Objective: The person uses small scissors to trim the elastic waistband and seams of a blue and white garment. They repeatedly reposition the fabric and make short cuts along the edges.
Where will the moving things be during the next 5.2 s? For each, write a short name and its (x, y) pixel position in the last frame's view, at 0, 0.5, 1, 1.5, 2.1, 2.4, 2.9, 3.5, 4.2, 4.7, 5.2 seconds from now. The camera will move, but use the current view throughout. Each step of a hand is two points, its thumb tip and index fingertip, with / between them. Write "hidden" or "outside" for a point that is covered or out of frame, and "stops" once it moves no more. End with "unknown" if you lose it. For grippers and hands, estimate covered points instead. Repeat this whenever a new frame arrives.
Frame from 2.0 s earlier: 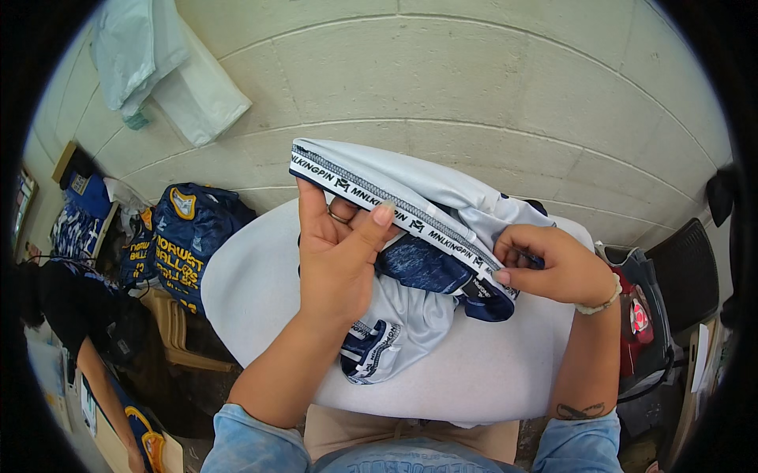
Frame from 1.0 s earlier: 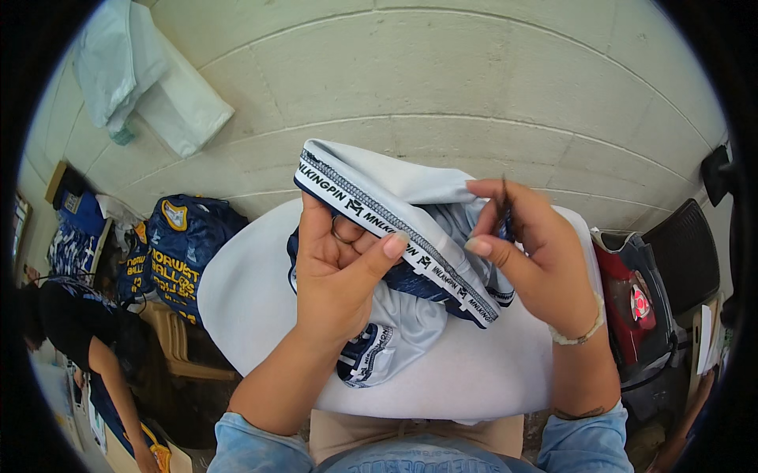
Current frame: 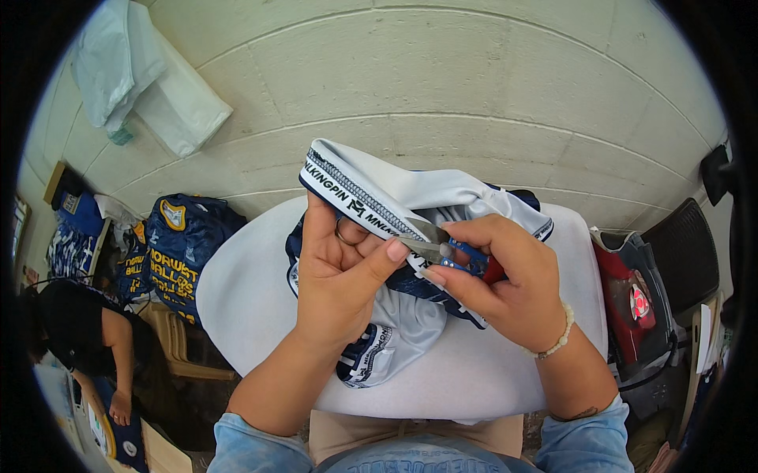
small blue and red thread scissors: (456, 253) (458, 256) (456, 253) (456, 237) (484, 271) (491, 266) (464, 257) (458, 256) (485, 253) (485, 264) (497, 255)
left hand: (399, 249)/(344, 169) (401, 256)/(346, 170) (404, 253)/(350, 169) (404, 249)/(346, 168) (390, 238)/(337, 170) (388, 229)/(342, 164) (404, 248)/(352, 169) (403, 250)/(351, 171) (408, 248)/(358, 171) (393, 232)/(350, 169) (383, 224)/(320, 163)
right hand: (433, 279)/(450, 237) (438, 283)/(450, 238) (439, 280)/(450, 241) (433, 269)/(448, 233) (459, 290)/(470, 275) (468, 294)/(479, 278) (445, 285)/(462, 242) (436, 284)/(459, 248) (440, 270)/(458, 250) (446, 286)/(469, 276) (468, 283)/(480, 271)

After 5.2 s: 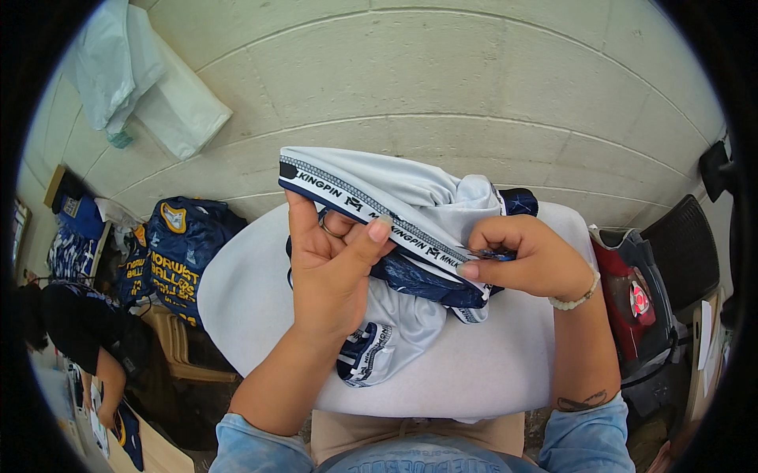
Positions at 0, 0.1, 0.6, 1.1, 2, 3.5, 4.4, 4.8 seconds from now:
blue and white garment: (405, 248) (404, 248) (404, 248) (405, 247) (409, 247) (412, 256) (410, 268) (411, 271)
small blue and red thread scissors: (495, 253) (494, 243) (462, 251) (461, 256) (463, 252) (462, 306) (545, 218) (481, 267)
left hand: (381, 224)/(319, 164) (380, 225)/(322, 163) (399, 249)/(333, 167) (398, 256)/(333, 166) (401, 254)/(340, 168) (391, 225)/(384, 190) (331, 219)/(369, 232) (315, 238)/(351, 293)
right hand: (467, 281)/(478, 269) (467, 262)/(469, 239) (435, 280)/(460, 246) (436, 285)/(463, 249) (437, 273)/(463, 247) (436, 317)/(441, 298) (508, 214)/(497, 211) (449, 296)/(454, 273)

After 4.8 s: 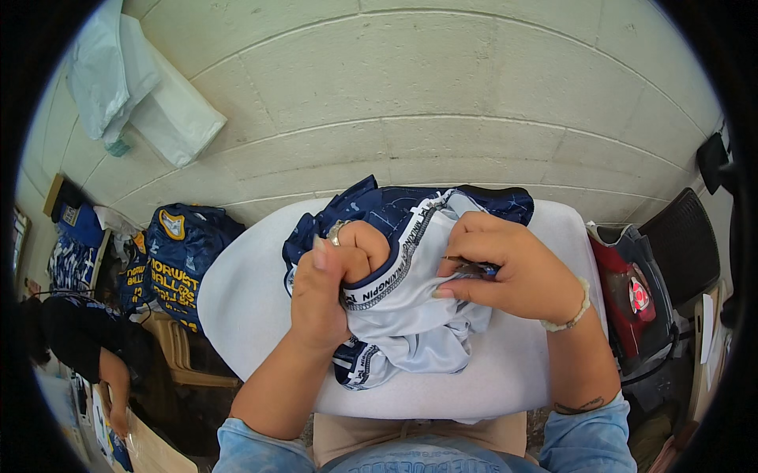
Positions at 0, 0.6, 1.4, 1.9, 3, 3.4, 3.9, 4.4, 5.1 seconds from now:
small blue and red thread scissors: (476, 268) (466, 296) (445, 278) (463, 245) (449, 257) (453, 249) (449, 250) (453, 248) (459, 244)
left hand: (307, 244)/(346, 297) (415, 250)/(398, 282) (353, 224)/(384, 214) (386, 238)/(393, 211) (393, 260)/(392, 223) (400, 254)/(398, 209) stops
right hand: (444, 298)/(449, 275) (454, 315)/(444, 300) (427, 278)/(432, 257) (438, 266)/(449, 238) (432, 287)/(442, 252) (430, 276)/(441, 241) (431, 277)/(443, 241) (432, 270)/(445, 243) (439, 262)/(447, 236)

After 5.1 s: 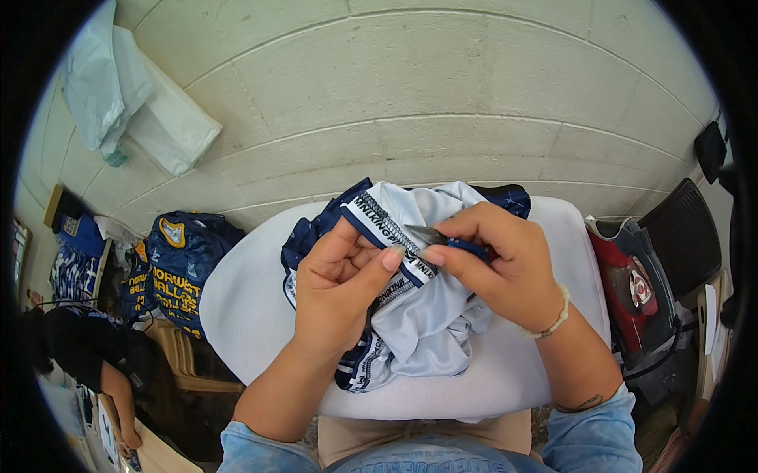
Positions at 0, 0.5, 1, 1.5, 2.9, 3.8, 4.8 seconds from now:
small blue and red thread scissors: (452, 244) (451, 267) (455, 280) (455, 281) (513, 240) (461, 253) (489, 236)
left hand: (396, 256)/(393, 209) (409, 259)/(393, 198) (412, 258)/(391, 194) (410, 260)/(392, 194) (411, 263)/(402, 200) (412, 265)/(397, 202) (359, 271)/(386, 253)
right hand: (433, 262)/(441, 236) (424, 285)/(447, 265) (432, 297)/(449, 281) (431, 303)/(445, 279) (458, 241)/(464, 224) (443, 274)/(459, 241) (449, 241)/(446, 223)

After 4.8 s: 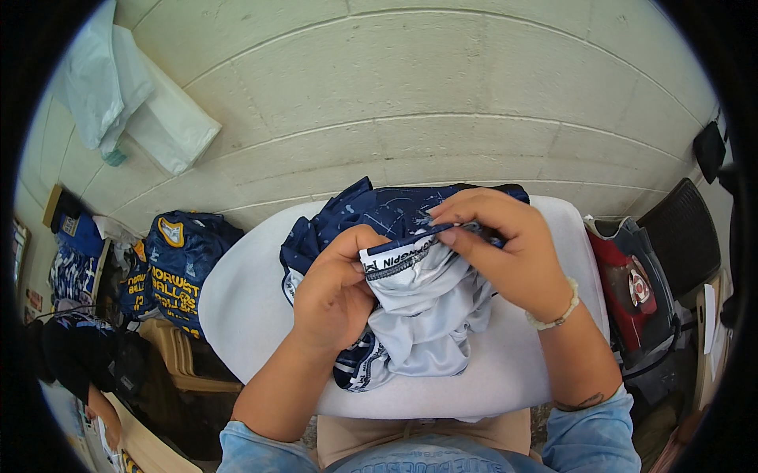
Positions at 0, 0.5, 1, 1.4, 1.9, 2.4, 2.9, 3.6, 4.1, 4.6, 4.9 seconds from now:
blue and white garment: (403, 274) (402, 274) (397, 272) (403, 269) (399, 275) (401, 277) (401, 276) (402, 275) (398, 274) (417, 272) (422, 271)
small blue and red thread scissors: (488, 234) (494, 240) (467, 259) (502, 227) (464, 240) (439, 249) (438, 257) (444, 252) (475, 205) (549, 388) (546, 418)
left hand: (358, 269)/(384, 251) (371, 260)/(398, 251) (302, 213)/(346, 200) (338, 229)/(350, 198) (365, 242)/(363, 202) (373, 250)/(372, 206) (380, 260)/(377, 207) (382, 257)/(376, 206) (330, 241)/(348, 200) (275, 228)/(317, 237) (273, 229)/(310, 234)
right hand: (448, 239)/(445, 222) (450, 243)/(451, 225) (449, 259)/(438, 222) (466, 234)/(457, 207) (427, 247)/(428, 213) (424, 276)/(436, 230) (426, 279)/(435, 242) (431, 269)/(442, 236) (458, 224)/(462, 184) (547, 457)/outside outside

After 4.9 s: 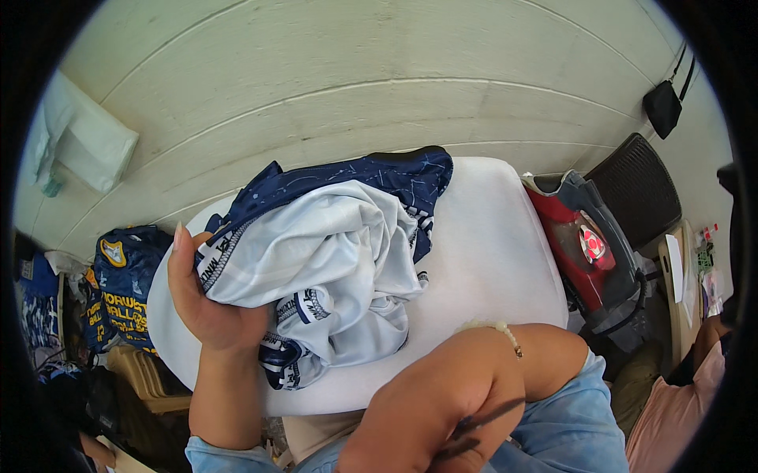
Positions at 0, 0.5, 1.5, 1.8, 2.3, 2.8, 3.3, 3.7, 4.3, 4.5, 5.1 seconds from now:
blue and white garment: (332, 254) (330, 253) (332, 255) (330, 256) (331, 257) (334, 273) (332, 277) (335, 279) (281, 195) (372, 233) (309, 232)
small blue and red thread scissors: (468, 433) (474, 406) (438, 147) (437, 146) (434, 146) (401, 183) (406, 201) (404, 204) (479, 144) (583, 106) (368, 216)
left hand: (175, 235)/(207, 235) (174, 235)/(206, 232) (247, 198)/(254, 187) (259, 203)/(271, 199) (255, 200)/(263, 185) (298, 304)/(306, 294) (311, 325)/(322, 320) (311, 271)/(310, 224) unknown
right hand: outside outside (415, 151)/(423, 157) (413, 158)/(420, 155) (414, 157)/(424, 151) (369, 218)/(376, 212) (371, 252)/(383, 244) (368, 254)/(376, 246) (455, 147)/(450, 128) (546, 82)/(547, 74) (342, 219)/(356, 165)

